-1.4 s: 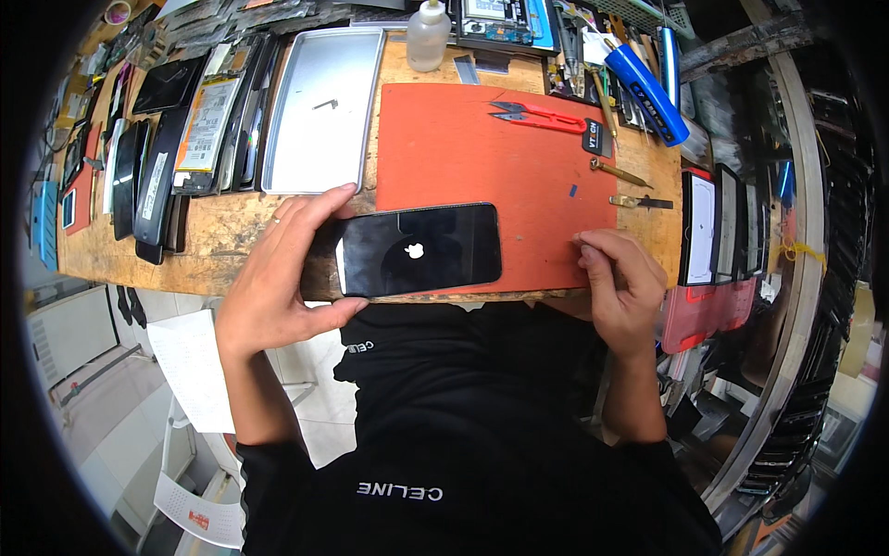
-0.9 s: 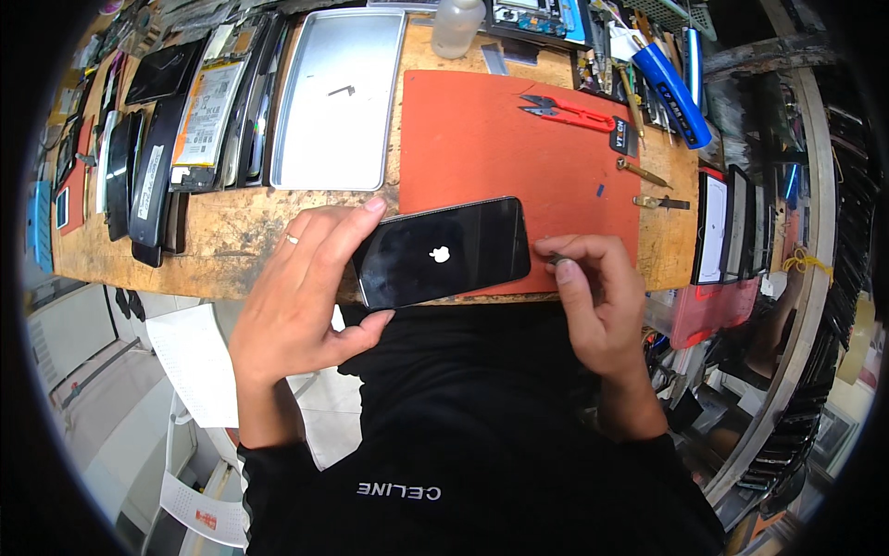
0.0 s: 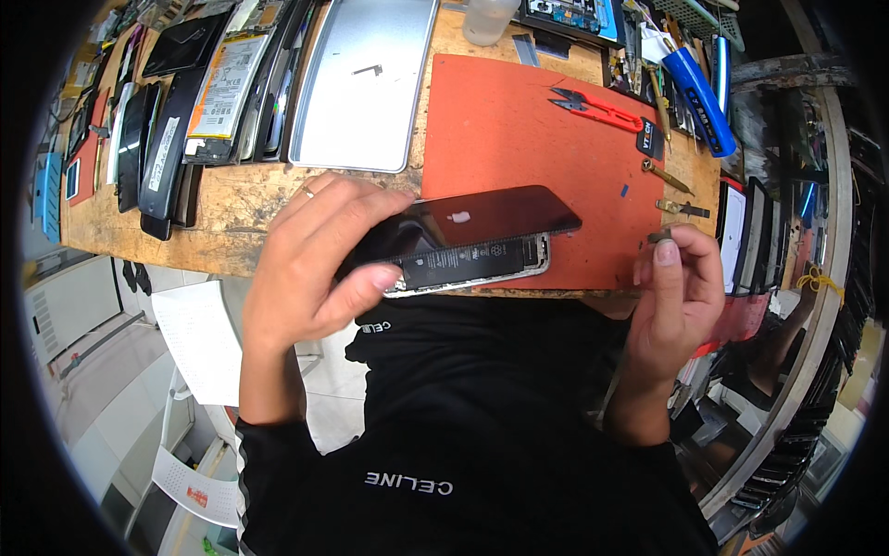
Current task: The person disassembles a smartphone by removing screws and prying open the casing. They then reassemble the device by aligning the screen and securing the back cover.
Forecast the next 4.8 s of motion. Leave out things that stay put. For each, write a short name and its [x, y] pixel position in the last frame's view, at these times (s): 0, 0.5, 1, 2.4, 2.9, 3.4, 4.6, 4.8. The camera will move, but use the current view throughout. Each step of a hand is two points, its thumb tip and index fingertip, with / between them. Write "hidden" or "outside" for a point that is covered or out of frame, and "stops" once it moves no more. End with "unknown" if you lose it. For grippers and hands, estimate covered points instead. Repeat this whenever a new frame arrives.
smartphone with black screen: [458, 243] [454, 238] [446, 222] [462, 224] [466, 227] [461, 229] [467, 220] [476, 220]
left hand: [405, 281]/[405, 194] [357, 215]/[371, 171] [370, 209]/[376, 165] [373, 235]/[374, 223] [362, 238]/[383, 229] [341, 241]/[388, 228] [359, 280]/[393, 227] [367, 272]/[389, 223]
right hand: [654, 250]/[660, 232] [508, 264]/[506, 252] [434, 248]/[426, 229] [405, 307]/[409, 252] [405, 299]/[413, 248] [403, 300]/[412, 247] [413, 293]/[416, 233] [420, 291]/[419, 231]

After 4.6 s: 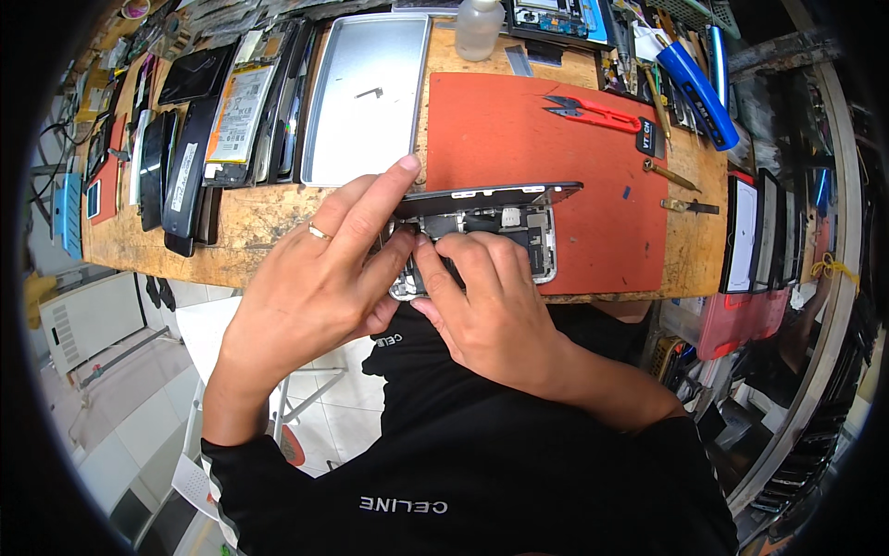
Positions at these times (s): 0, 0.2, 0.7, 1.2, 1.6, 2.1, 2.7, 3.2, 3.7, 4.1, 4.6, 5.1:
smartphone with black screen: [472, 231] [481, 230] [477, 222] [476, 227] [475, 224] [477, 228] [475, 233] [463, 250] [483, 245] [484, 245] [486, 244] [461, 259]
brass screwdriver: [671, 175] [671, 175] [671, 175] [671, 175] [671, 175] [671, 175] [671, 175] [650, 171] [640, 121] [441, 60] [424, 62] [464, 220]
left hand: [372, 291]/[401, 240] [379, 283]/[397, 237] [415, 297]/[410, 235] [375, 226]/[368, 223] [372, 224]/[374, 244] [371, 238]/[380, 245] [359, 259]/[387, 241] [354, 262]/[373, 237] [399, 266]/[387, 262] [426, 256]/[399, 258] [416, 251]/[398, 257] [412, 259]/[407, 244]
right hand: [425, 303]/[424, 245] [432, 300]/[427, 243] [432, 300]/[427, 238] [426, 302]/[425, 238] [430, 299]/[433, 239] [435, 292]/[435, 239] [450, 305]/[444, 259] [654, 202]/[658, 178] [629, 122]/[637, 73] [417, 68]/[407, 18] [401, 71]/[392, 35] [427, 225]/[401, 160]

